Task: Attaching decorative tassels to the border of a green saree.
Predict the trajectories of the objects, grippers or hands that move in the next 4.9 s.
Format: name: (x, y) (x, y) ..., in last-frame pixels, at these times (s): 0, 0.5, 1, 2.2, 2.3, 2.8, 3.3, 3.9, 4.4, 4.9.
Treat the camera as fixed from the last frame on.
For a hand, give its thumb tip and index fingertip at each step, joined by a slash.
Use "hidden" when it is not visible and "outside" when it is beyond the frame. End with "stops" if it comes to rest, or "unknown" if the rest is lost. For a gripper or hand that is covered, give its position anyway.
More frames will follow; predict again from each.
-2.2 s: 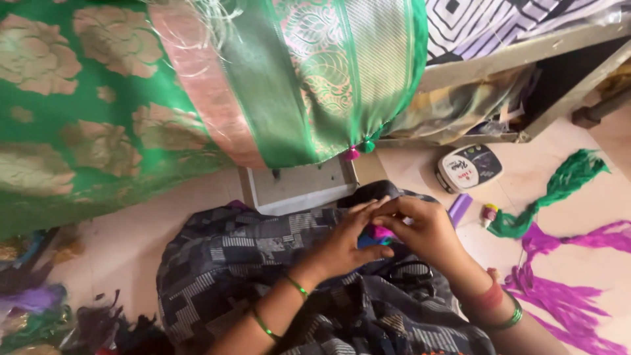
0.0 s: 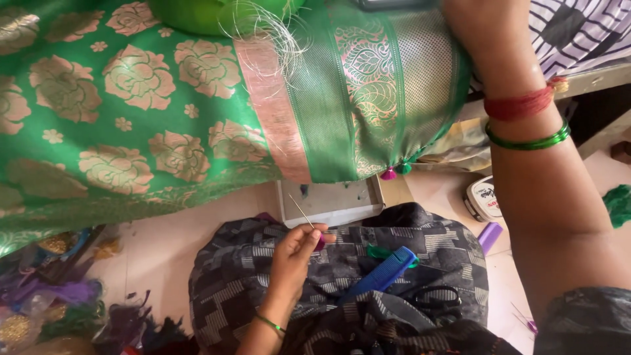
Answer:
magenta thread bundle on a needle: (318, 243) (326, 240) (321, 239) (362, 230) (378, 224) (519, 241) (469, 255) (462, 256) (459, 254) (456, 255)
blue comb: (380, 275) (380, 275) (380, 275) (372, 273) (368, 270) (578, 268) (528, 246) (544, 245) (457, 243) (516, 248)
left hand: (317, 233)/(326, 230) (324, 231)/(333, 229) (319, 232)/(326, 229) (349, 214)/(353, 212) (375, 206)/(378, 204) (489, 243)/(491, 242) (438, 264)/(439, 269) (426, 259)/(426, 264) (426, 261)/(427, 264) (411, 261)/(413, 264)

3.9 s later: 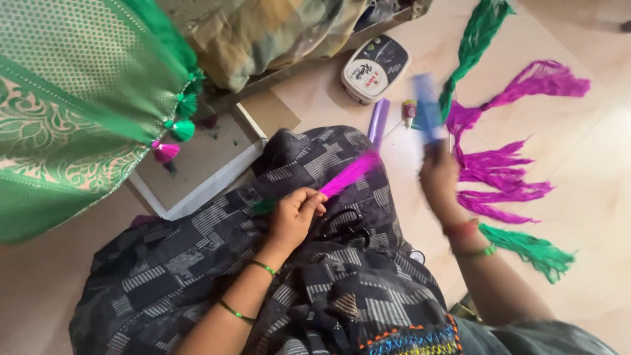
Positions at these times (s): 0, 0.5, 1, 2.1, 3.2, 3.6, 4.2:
green saree with pink floral pattern: (79, 108) (79, 108) (79, 108) (79, 108) outside outside outside
magenta thread bundle on a needle: (350, 175) (345, 175) (344, 175) (142, 208) (328, 154) (315, 153) (275, 180)
blue comb: (428, 116) (345, 159) (403, 134) (320, 222) (293, 232) stops
left hand: (320, 193)/(324, 196) (320, 196)/(324, 198) (308, 202)/(313, 203) (223, 216)/(222, 212) (209, 151)/(194, 135) (247, 208)/(244, 207) (197, 164)/(188, 143)
right hand: (413, 156)/(414, 152) (388, 167)/(388, 162) (402, 175)/(404, 172) (335, 193)/(324, 176) (357, 110)/(360, 106) (324, 124)/(324, 124) (250, 160)/(249, 154)

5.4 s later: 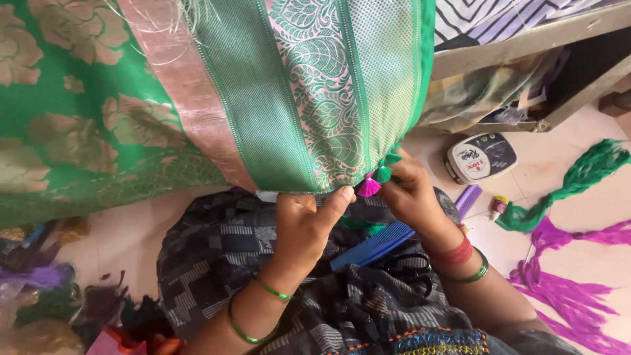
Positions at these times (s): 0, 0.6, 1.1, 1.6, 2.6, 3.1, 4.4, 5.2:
green saree with pink floral pattern: (212, 104) (210, 95) (207, 98) (200, 103) (210, 88) (209, 92) (207, 83) (233, 116)
magenta thread bundle on a needle: hidden hidden (338, 201) (339, 208) (344, 188) (353, 181) (345, 188) (342, 184)
left hand: (347, 192)/(347, 183) (343, 186)/(338, 175) (343, 156)/(350, 154) (347, 157)/(352, 173) (348, 163)/(356, 159) (346, 154)/(364, 151) (349, 166)/(361, 163) (344, 148)/(348, 140)
right hand: (375, 178)/(364, 167) (373, 179)/(369, 173) (356, 192)/(346, 191) (356, 199)/(342, 195) (370, 165)/(372, 157) (394, 130)/(400, 126) (386, 227)/(359, 228) (352, 158)/(346, 160)

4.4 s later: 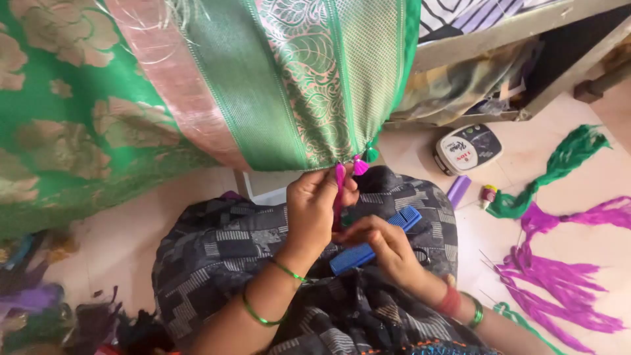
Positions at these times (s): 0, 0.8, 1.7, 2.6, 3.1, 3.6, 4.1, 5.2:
green saree with pink floral pattern: (197, 94) (224, 125) (213, 104) (203, 97) (204, 99) (200, 92) (206, 93) (207, 98)
magenta thread bundle on a needle: (339, 192) (336, 189) (332, 177) (332, 167) (329, 174) (326, 166) (326, 186) (343, 165)
blue comb: (373, 243) (373, 243) (398, 164) (393, 153) (399, 173) (385, 161) (362, 259) (355, 257)
left hand: (342, 171)/(353, 167) (336, 154)/(340, 145) (333, 144)/(334, 147) (329, 143)/(335, 150) (331, 146)/(336, 151) (329, 147)/(333, 148) (329, 151)/(336, 151) (341, 167)/(340, 161)
right hand: (381, 229)/(354, 232) (344, 163)/(338, 165) (375, 184)/(344, 175) (372, 170)/(351, 177) (370, 177)/(356, 182) (374, 168)/(354, 163) (365, 273)/(351, 256) (353, 162)/(342, 150)

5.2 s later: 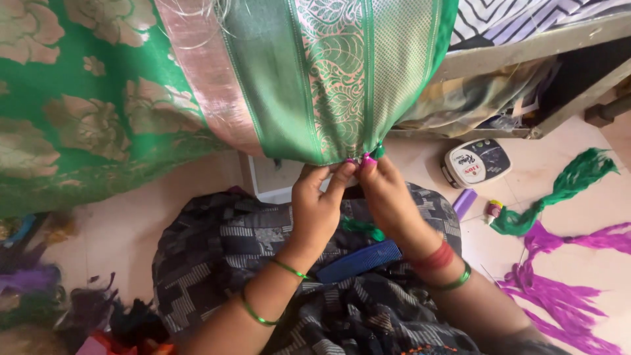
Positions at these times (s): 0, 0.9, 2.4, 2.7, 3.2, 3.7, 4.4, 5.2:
green saree with pink floral pattern: (217, 89) (202, 77) (204, 84) (214, 84) (221, 95) (218, 91) (227, 99) (207, 97)
magenta thread bundle on a needle: (352, 166) (361, 189) (347, 184) (353, 177) (347, 179) hidden hidden hidden
thin silver thread strand: hidden hidden (322, 115) (357, 195) (388, 188) (329, 231) (369, 194) (306, 172)
left hand: (349, 167)/(348, 161) (353, 156)/(359, 152) (351, 158)/(355, 164) (348, 161)/(352, 162) (337, 158)/(339, 157) (340, 164)/(348, 171) (342, 160)/(341, 165) (334, 169)/(341, 167)
right hand: (362, 162)/(351, 150) (387, 146)/(392, 141) (368, 145)/(360, 145) (373, 206)/(369, 198) (626, 162)/(606, 175) (343, 217)/(323, 181) (405, 193)/(402, 178) (326, 168)/(306, 167)

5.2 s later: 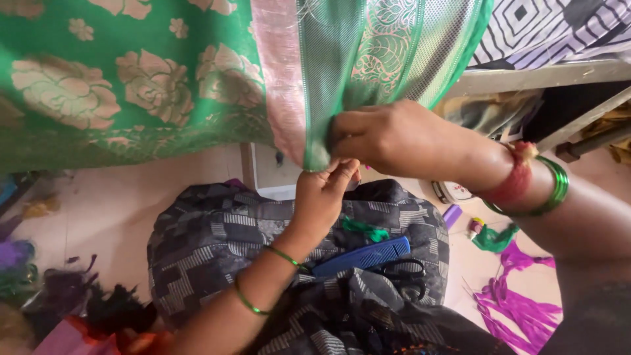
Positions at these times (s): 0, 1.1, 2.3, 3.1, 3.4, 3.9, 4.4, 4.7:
green saree with pink floral pattern: (242, 79) (247, 67) (252, 69) (261, 65) (265, 63) (263, 66) (260, 75) (260, 70)
magenta thread bundle on a needle: hidden (340, 188) (361, 159) (367, 158) (369, 158) (369, 167) (359, 176) (377, 166)
thin silver thread strand: (333, 163) (365, 168) (366, 157) (378, 165) (377, 156) (361, 155) (359, 160) (364, 155)
left hand: (355, 165)/(360, 164) (353, 161)/(356, 157) (356, 163)/(355, 159) (377, 157)/(374, 151) (373, 159)/(362, 155) (365, 160)/(358, 150) (345, 168)/(349, 169) (356, 159)/(356, 165)
right hand: (362, 158)/(344, 154) (400, 178)/(378, 170) (395, 165)/(370, 161) (391, 150)/(390, 150) (382, 152)/(379, 154) stops

